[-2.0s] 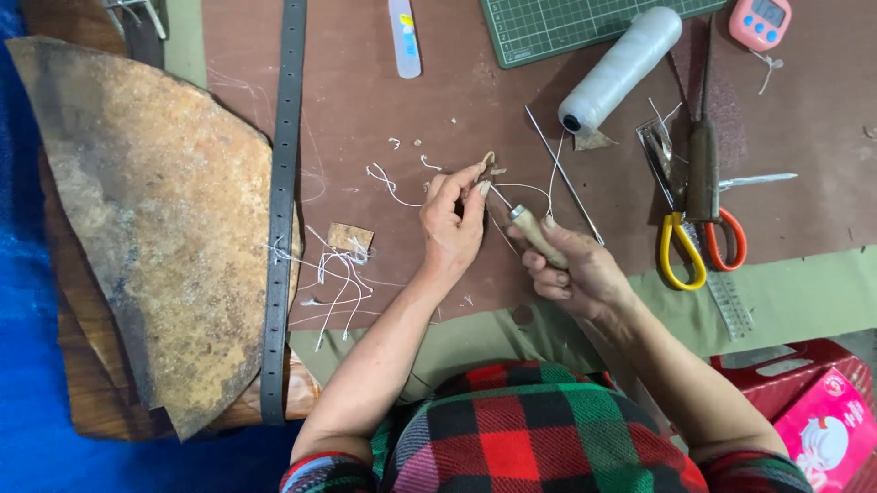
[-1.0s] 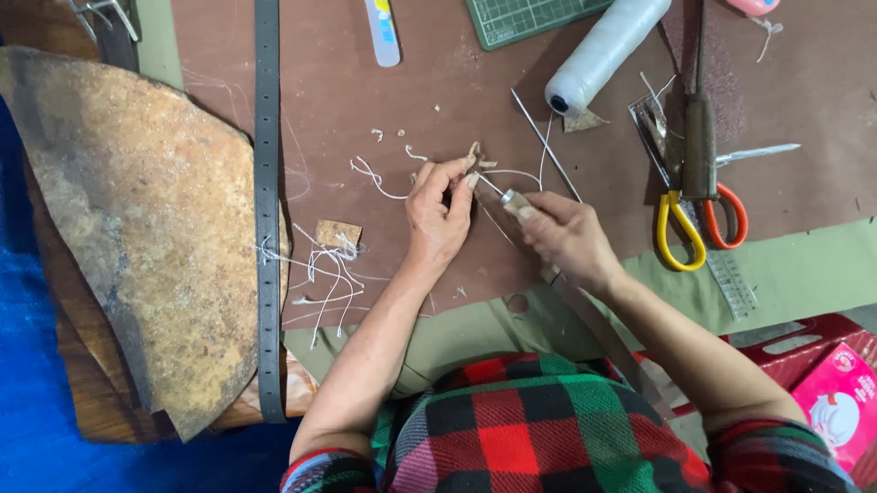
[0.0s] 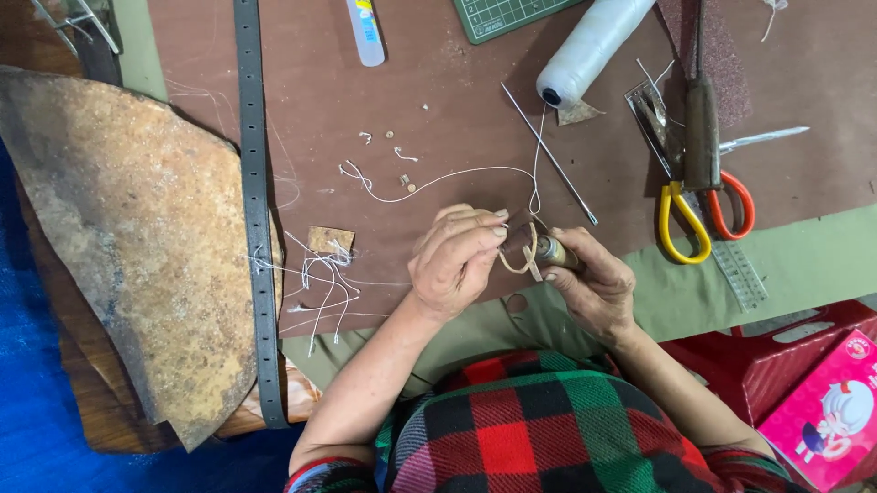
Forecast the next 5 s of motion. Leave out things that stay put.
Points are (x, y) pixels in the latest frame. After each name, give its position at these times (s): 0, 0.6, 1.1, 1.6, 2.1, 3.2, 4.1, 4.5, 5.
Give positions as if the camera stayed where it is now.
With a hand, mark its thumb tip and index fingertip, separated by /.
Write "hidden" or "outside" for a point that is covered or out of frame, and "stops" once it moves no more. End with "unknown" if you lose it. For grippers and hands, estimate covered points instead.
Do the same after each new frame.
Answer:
wooden-handled awl: (551, 251) (555, 249) (545, 252) (546, 259) (545, 260) (565, 285) (580, 286) (585, 284) (603, 295)
small brown leather loop: (518, 246) (510, 222) (498, 208) (500, 208) (503, 213) (531, 229) (546, 231) (551, 233) (571, 256)
long white thread from the spool: (486, 168) (486, 168) (486, 168) (486, 168) (486, 168) (486, 168) (491, 168) (520, 162) (544, 159)
left hand: (498, 242)/(501, 236) (493, 225)/(497, 221) (486, 213)/(482, 204) (488, 219)/(483, 207) (489, 221)/(486, 210) (518, 237)/(516, 222) (401, 203)/(400, 206) (428, 206)/(429, 207) (518, 224)/(516, 218)
right hand: (544, 270)/(557, 232) (548, 265)/(559, 229) (555, 262)/(550, 230) (565, 250)/(538, 274) (531, 278)/(551, 242) (551, 262)/(533, 210) (568, 264)/(546, 213) (571, 266)/(549, 215) (591, 285)/(568, 233)

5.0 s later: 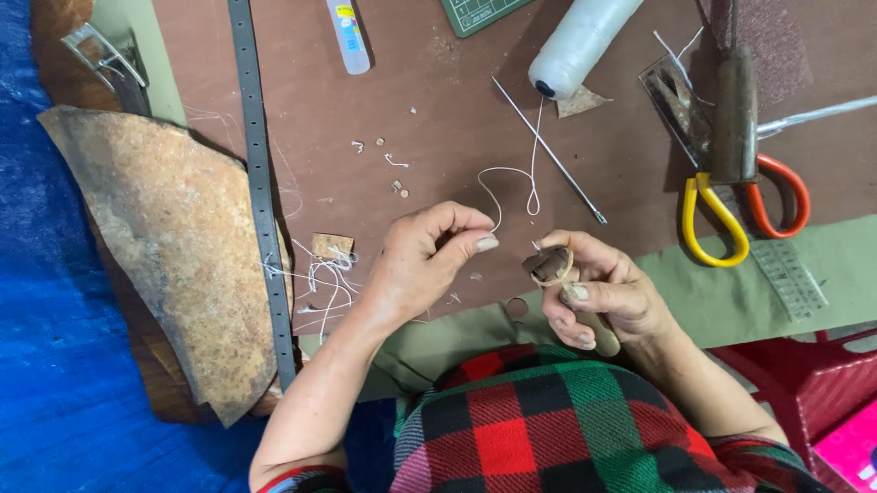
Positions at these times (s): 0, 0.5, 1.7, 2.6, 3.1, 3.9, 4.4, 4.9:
small brown leather loop: (550, 266) (538, 264) (533, 269) (528, 272) (540, 261) (541, 265) (531, 274) (524, 278)
long white thread from the spool: (504, 168) (512, 182) (533, 199) (529, 195) (535, 194) (540, 202) (536, 205) (536, 189)
left hand: (491, 233)/(490, 226) (513, 229)/(518, 228) (515, 238)/(515, 242) (523, 233)/(534, 227) (531, 254)/(552, 218) (511, 253)/(515, 246) (512, 257)/(511, 249) (518, 243)/(517, 244)
right hand: (573, 297)/(546, 241) (561, 294)/(532, 242) (559, 297)/(522, 250) (555, 299)/(517, 248) (560, 291)/(521, 243) (562, 292)/(521, 241) (557, 299)/(519, 249) (551, 299)/(518, 251)

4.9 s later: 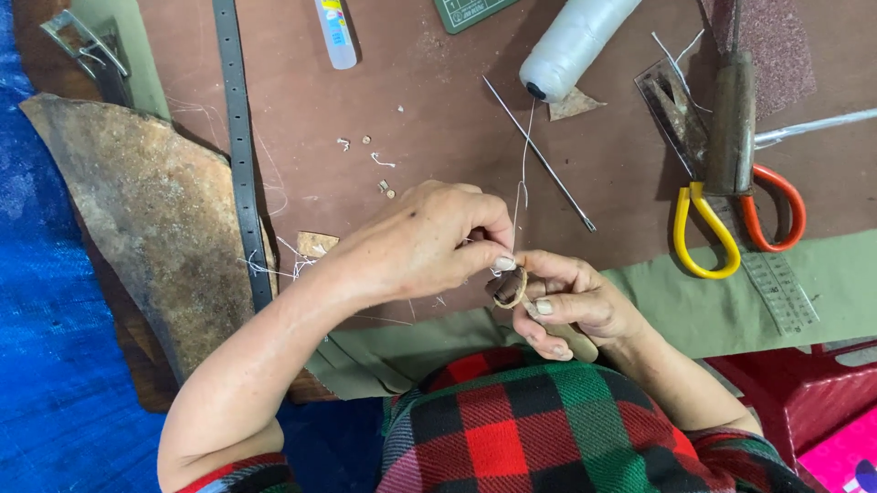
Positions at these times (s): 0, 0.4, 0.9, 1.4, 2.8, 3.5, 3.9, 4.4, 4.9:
wooden-handled awl: (563, 330) (563, 327) (564, 328) (564, 326) (567, 324) (568, 323) (578, 317) stops
small brown leather loop: (508, 286) (513, 281) (519, 280) (518, 278) (523, 276) (524, 272) (544, 264) stops
long white thread from the spool: (521, 199) (520, 203) (508, 206) (500, 197) (496, 188) (489, 189) (499, 200) (502, 200) (389, 188)
left hand: (501, 254)/(500, 254) (501, 261)/(504, 261) (483, 278)/(482, 271) (483, 260)/(486, 256) (477, 246)/(485, 241) (496, 265)/(474, 187) (432, 248)/(441, 236) (503, 224)/(503, 212) (358, 206)/(356, 199)
right hand: (536, 309)/(503, 259) (540, 306)/(501, 267) (542, 308)/(501, 270) (542, 304)/(507, 251) (547, 303)/(513, 253) (547, 300)/(513, 247) (563, 292)/(530, 241) (563, 293)/(528, 241) (570, 289)/(536, 239)

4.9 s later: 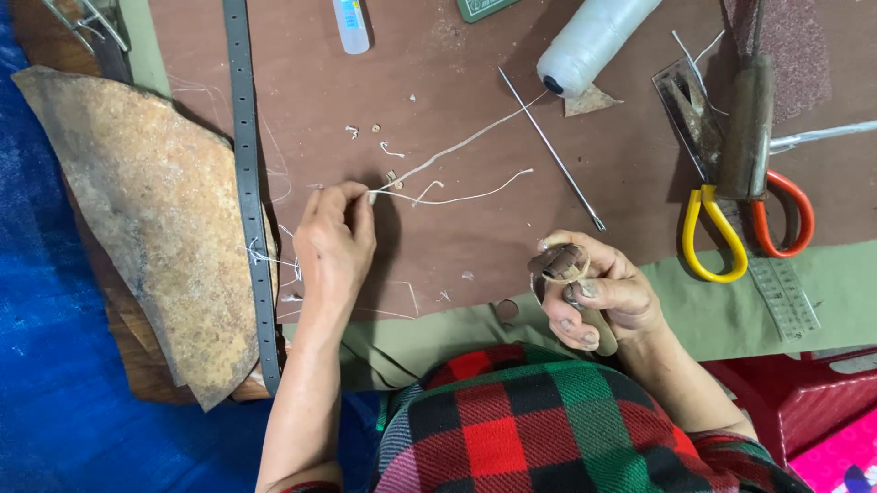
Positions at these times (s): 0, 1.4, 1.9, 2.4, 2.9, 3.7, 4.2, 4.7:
wooden-handled awl: (592, 319) (583, 322) (578, 324) (570, 326) (561, 335) stops
small brown leather loop: (558, 262) (547, 267) (540, 269) (532, 272) (514, 284) (514, 285) (512, 295) (507, 295)
long white thread from the spool: (397, 182) (396, 174) (435, 189) (417, 199) (435, 214) (461, 210) stops
left hand: (364, 199)/(363, 192) (425, 200)/(435, 194) (405, 231)/(415, 227) (369, 237)/(365, 224) (408, 262)/(407, 258) (488, 284)/(484, 266) (499, 298)/(515, 263) (497, 300)/(508, 262)
right hand: (581, 293)/(548, 240) (567, 295)/(538, 244) (563, 297)/(532, 248) (555, 300)/(525, 252) (540, 310)/(506, 265) (540, 311)/(502, 265) (539, 318)/(503, 270) (537, 318)/(499, 272)

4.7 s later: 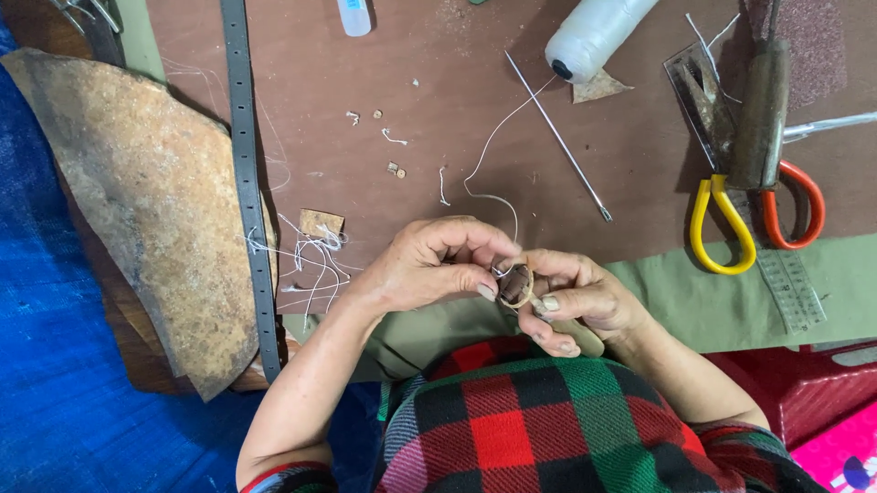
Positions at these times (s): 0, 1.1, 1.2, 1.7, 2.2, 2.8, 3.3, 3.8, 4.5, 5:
small brown leather loop: (514, 285) (523, 288) (521, 289) (518, 279) (521, 279) (531, 279) (527, 282) (527, 275) stops
long white thread from the spool: (471, 192) (461, 186) (461, 186) (467, 187) (472, 190) (486, 190) (486, 191) (502, 190) (502, 191) (508, 195)
left hand: (504, 290)/(515, 251) (489, 270)/(499, 254) (489, 269)/(500, 250) (492, 275)/(496, 257) (495, 274)/(498, 264) (497, 254)/(499, 252) (502, 253)/(502, 244) (503, 255)/(503, 250) (503, 251)/(504, 242) (495, 248)/(496, 238)
right hand: (544, 309)/(506, 262) (549, 309)/(509, 262) (548, 309)/(507, 262) (547, 302)/(509, 253) (547, 301)/(510, 252) (550, 305)/(513, 251) (549, 311)/(517, 259) (547, 303)/(512, 251) (550, 306)/(520, 247) (551, 300)/(521, 245)

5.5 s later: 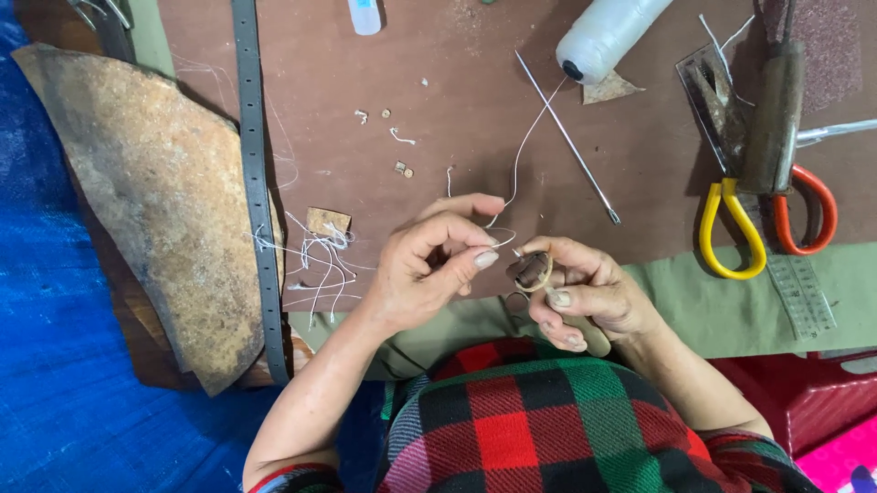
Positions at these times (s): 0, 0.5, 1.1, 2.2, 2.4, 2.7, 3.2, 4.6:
small brown leather loop: (530, 270) (531, 268) (533, 276) (539, 285) (536, 283) (535, 283) (538, 291) (520, 293)
left hand: (487, 254)/(489, 249) (506, 268)/(504, 265) (501, 271)/(506, 268) (504, 268)/(509, 265) (501, 272)/(505, 266) (504, 269)/(508, 266) (505, 270)/(509, 265) (517, 262)/(526, 254)
right hand: (554, 302)/(524, 244) (553, 300)/(522, 242) (556, 306)/(521, 246) (556, 318)/(528, 256) (555, 318)/(524, 250) (552, 313)/(522, 256) (554, 322)/(533, 264) (540, 320)/(514, 270)

